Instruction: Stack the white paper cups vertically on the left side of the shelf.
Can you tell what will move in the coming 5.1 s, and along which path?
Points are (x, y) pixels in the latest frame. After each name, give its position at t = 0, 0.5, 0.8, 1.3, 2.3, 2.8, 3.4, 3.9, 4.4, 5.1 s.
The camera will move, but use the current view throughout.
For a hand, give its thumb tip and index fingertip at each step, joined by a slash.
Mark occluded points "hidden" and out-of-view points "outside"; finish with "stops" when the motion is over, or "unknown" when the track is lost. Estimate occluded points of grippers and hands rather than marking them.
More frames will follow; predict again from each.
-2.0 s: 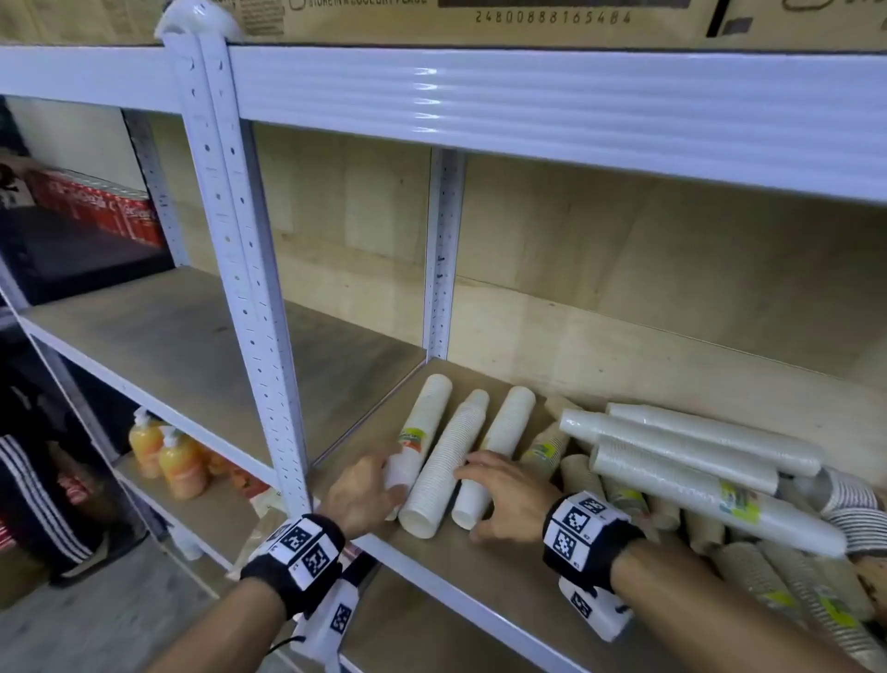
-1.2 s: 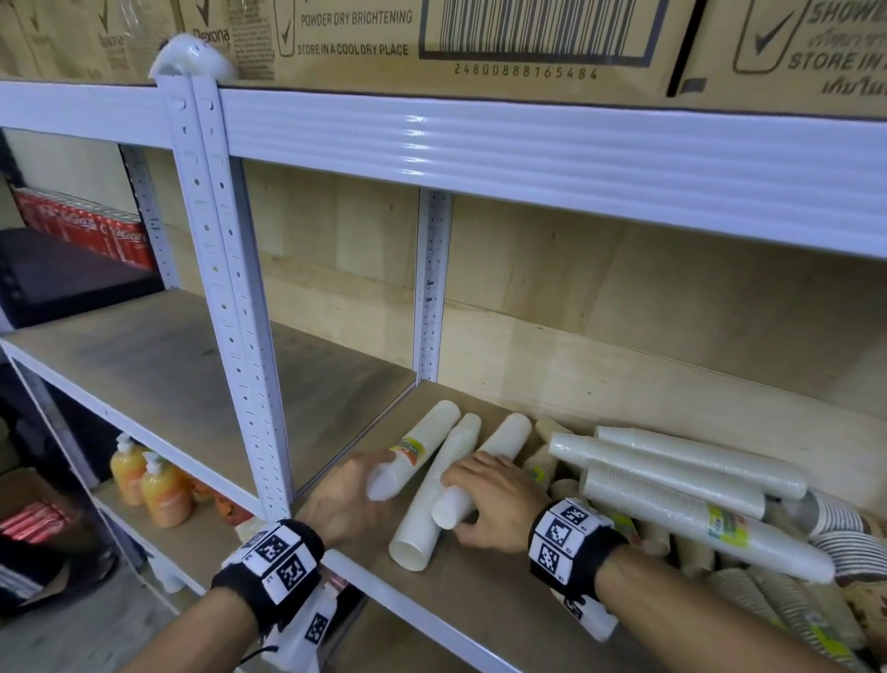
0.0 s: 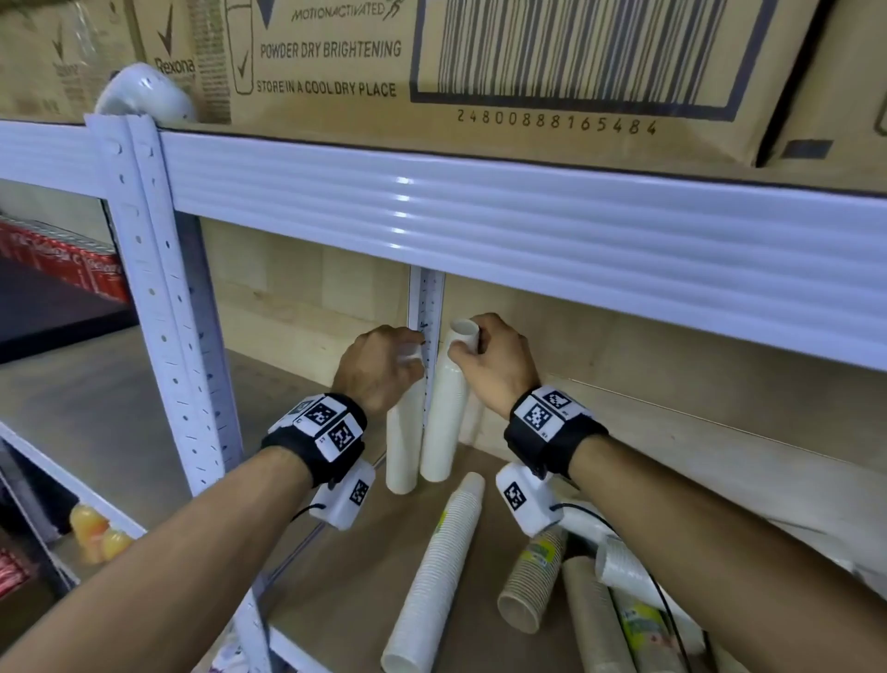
white paper cup stack: (448, 402) (441, 418) (442, 420) (446, 422) (450, 424) (450, 425) (449, 426) (456, 436) stops
white paper cup stack: (693, 581) (693, 581) (693, 581) (693, 581) (693, 581) (693, 581) (693, 581) (693, 581) (693, 581) (665, 553)
left hand: (418, 360)/(423, 333) (425, 352)/(427, 334) (424, 354)/(431, 334) (432, 352)/(431, 333) (438, 349)/(423, 339) (442, 352)/(418, 336) (430, 358)/(425, 348) (440, 304)/(430, 286) (502, 415)/(493, 403) (464, 575)/(443, 519)
right hand: (457, 342)/(457, 323) (437, 355)/(454, 346) (438, 353)/(452, 355) (451, 358)/(450, 349) (444, 359)/(458, 338) (440, 362)/(458, 346) (448, 369)/(454, 347) (495, 371)/(497, 339) (612, 497)/(611, 456) (668, 556)/(656, 519)

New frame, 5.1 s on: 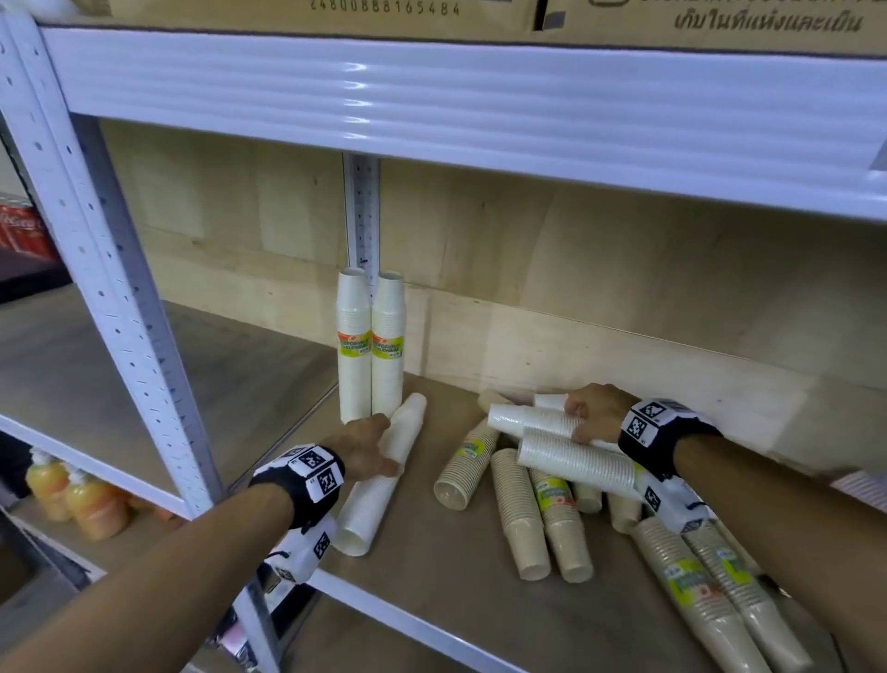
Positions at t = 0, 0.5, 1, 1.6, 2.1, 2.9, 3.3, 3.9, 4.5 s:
white paper cup stack: (381, 475) (384, 474) (402, 428) (354, 340) (342, 388) (343, 401) (344, 401) (347, 402) (354, 404)
white paper cup stack: (561, 426) (567, 425) (581, 387) (441, 307) (384, 387) (385, 399) (385, 400) (391, 399) (395, 400)
left hand: (403, 468)/(386, 429) (405, 478)/(390, 425) (411, 440)/(394, 379) (370, 373)/(346, 328) (358, 420)/(337, 369) (363, 317)/(333, 298) (363, 317)/(343, 303) (368, 322)/(354, 311) (374, 323)/(366, 308)
right hand: (574, 438)/(568, 412) (572, 439)/(568, 414) (578, 406)/(577, 373) (425, 323)/(453, 293) (360, 406)/(388, 365) (354, 322)/(391, 308) (366, 324)/(385, 315) (372, 327)/(390, 317) (393, 337)/(397, 325)

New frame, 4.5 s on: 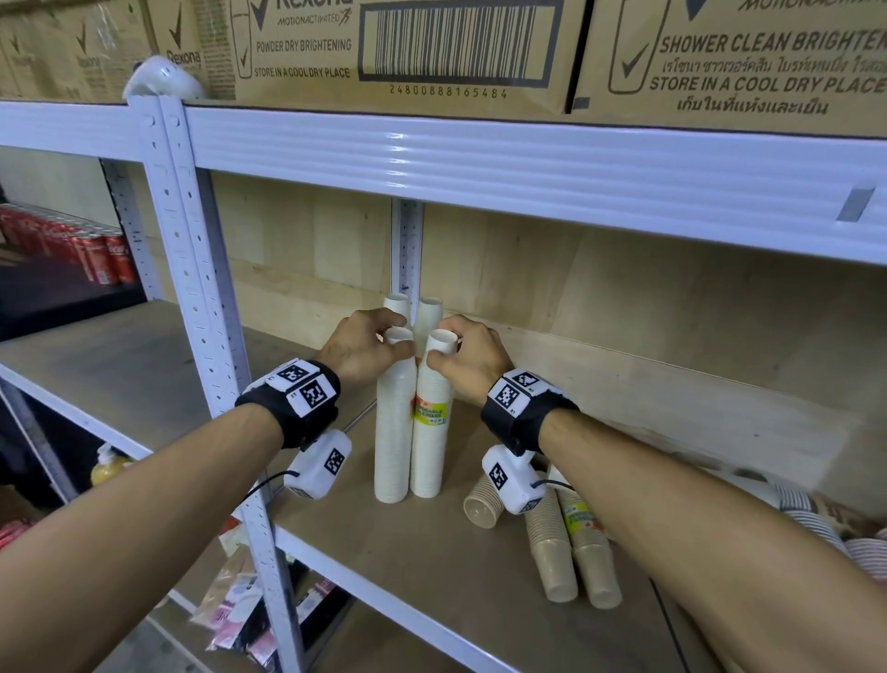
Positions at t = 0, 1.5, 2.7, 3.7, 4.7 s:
white paper cup stack: (395, 416) (398, 417) (379, 387) (378, 380) (382, 372)
white paper cup stack: (432, 415) (436, 416) (414, 380) (407, 381) (433, 364)
left hand: (416, 344)/(409, 330) (426, 342)/(406, 327) (395, 323)/(390, 309) (397, 293)/(393, 276) (642, 407)/(644, 382)
right hand: (432, 357)/(437, 347) (429, 356)/(439, 340) (410, 328)/(423, 313) (406, 320)/(420, 300) (696, 431)/(705, 409)

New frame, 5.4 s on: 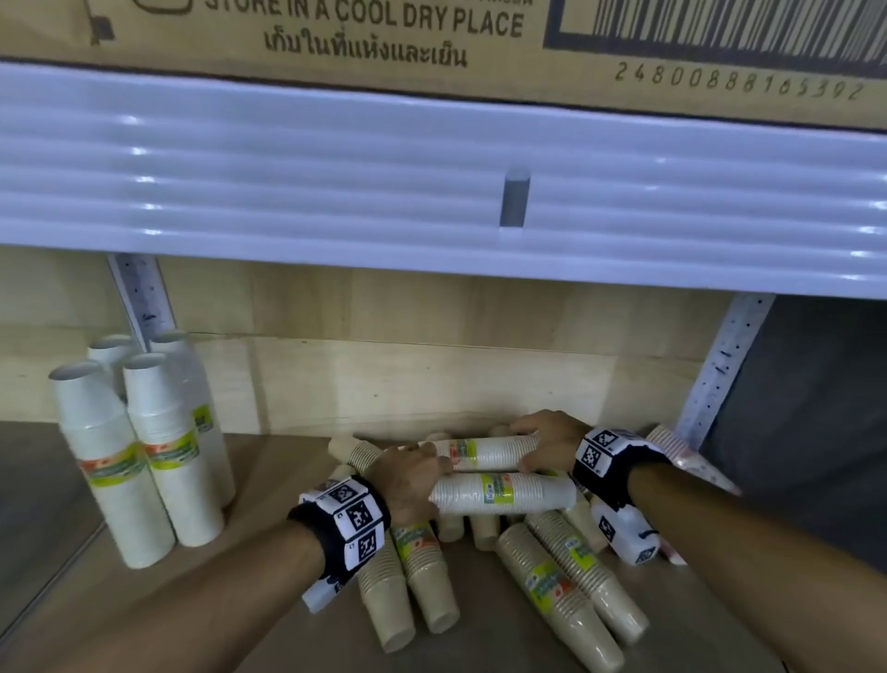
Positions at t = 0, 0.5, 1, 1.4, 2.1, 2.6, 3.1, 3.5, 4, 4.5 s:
white paper cup stack: (499, 493) (495, 490) (475, 471) (385, 408) (163, 449) (139, 513) (140, 535) (106, 567) (103, 567) (117, 555)
white paper cup stack: (485, 452) (467, 449) (475, 428) (485, 358) (283, 387) (217, 479) (221, 502) (196, 521) stops
left hand: (439, 508)/(452, 465) (427, 508)/(442, 476) (402, 493)/(419, 456) (334, 477)/(338, 427) (207, 516)/(186, 466) (180, 580)/(160, 524) (174, 571)/(147, 509) (129, 438)/(109, 380) (134, 434)/(134, 413) (138, 436)/(145, 397)
right hand: (522, 466)/(508, 431) (514, 462)/(495, 435) (529, 444)/(518, 417) (540, 409)/(540, 373) (267, 471)/(288, 421) (206, 568)/(215, 508) (210, 572)/(212, 525) (150, 482)/(168, 432) (156, 445)/(162, 417) (159, 436)/(171, 410)

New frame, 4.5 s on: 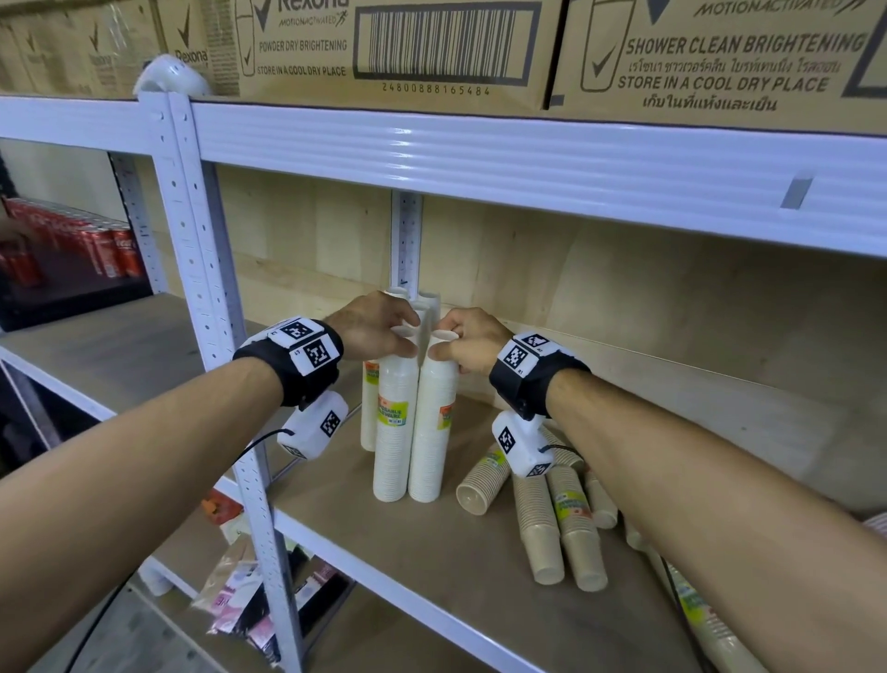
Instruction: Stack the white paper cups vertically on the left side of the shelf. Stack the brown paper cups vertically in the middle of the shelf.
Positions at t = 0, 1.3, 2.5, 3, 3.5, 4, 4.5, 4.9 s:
white paper cup stack: (395, 415) (389, 416) (355, 394) (353, 393) (360, 377) stops
white paper cup stack: (434, 416) (425, 412) (382, 388) (376, 390) (391, 371) stops
left hand: (417, 346)/(421, 325) (411, 347)/(411, 330) (373, 331)/(376, 318) (377, 316)/(379, 309) (477, 276)/(481, 278) (525, 420)/(526, 410) (509, 488)/(503, 438) (507, 496)/(496, 454)
right hand: (426, 351)/(433, 338) (421, 339)/(425, 337) (388, 329)/(398, 323) (385, 326)/(396, 315) (485, 342)/(490, 345) (531, 467)/(538, 460) (514, 523)/(541, 479) (513, 534)/(544, 490)

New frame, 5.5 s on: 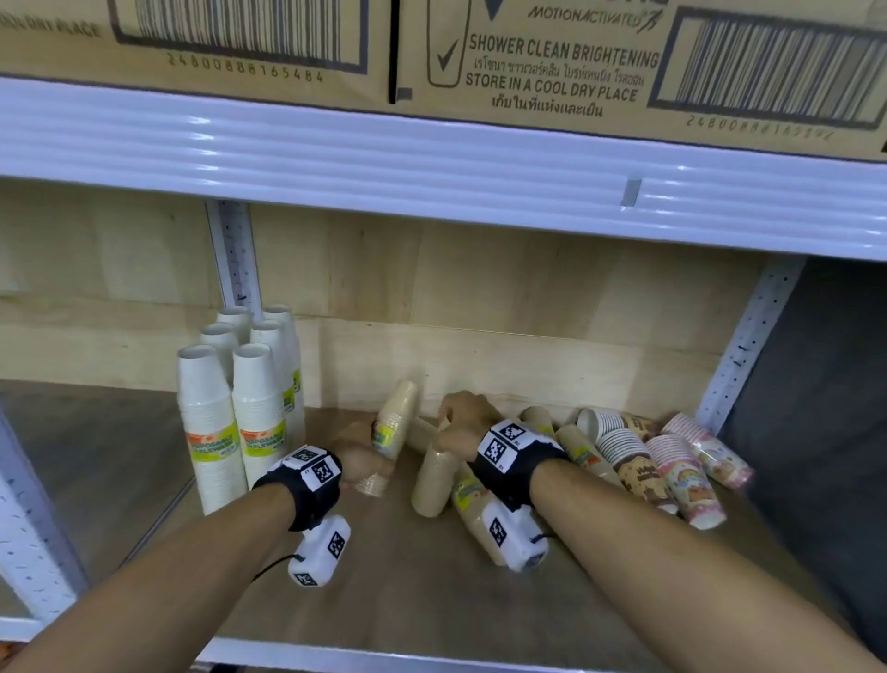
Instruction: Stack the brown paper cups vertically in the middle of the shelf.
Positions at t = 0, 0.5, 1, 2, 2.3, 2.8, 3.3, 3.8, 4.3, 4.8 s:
brown paper cup stack: (388, 437) (394, 446) (389, 455) (390, 459) (389, 457) (389, 457) (389, 457) (389, 456) (372, 432) (353, 412)
brown paper cup stack: (438, 469) (426, 456) (424, 455) (423, 461) (423, 460) (424, 459) (424, 457) (424, 457) (406, 436) (375, 410)
left hand: (388, 471)/(384, 443) (401, 483)/(393, 433) (400, 428)/(394, 392) (398, 415)/(400, 411) (402, 414)/(404, 405) (405, 413)/(405, 407) (404, 414)/(403, 406) (403, 417)/(401, 411) (376, 395)/(381, 380) (342, 377)/(346, 372)
right hand: (442, 443)/(446, 428) (425, 431)/(419, 412) (426, 413)/(414, 395) (426, 416)/(419, 412) (427, 417)/(418, 412) (420, 420)/(429, 413) (420, 418)/(419, 407) (420, 426)/(420, 409) (404, 405)/(404, 390) (369, 388)/(369, 374)

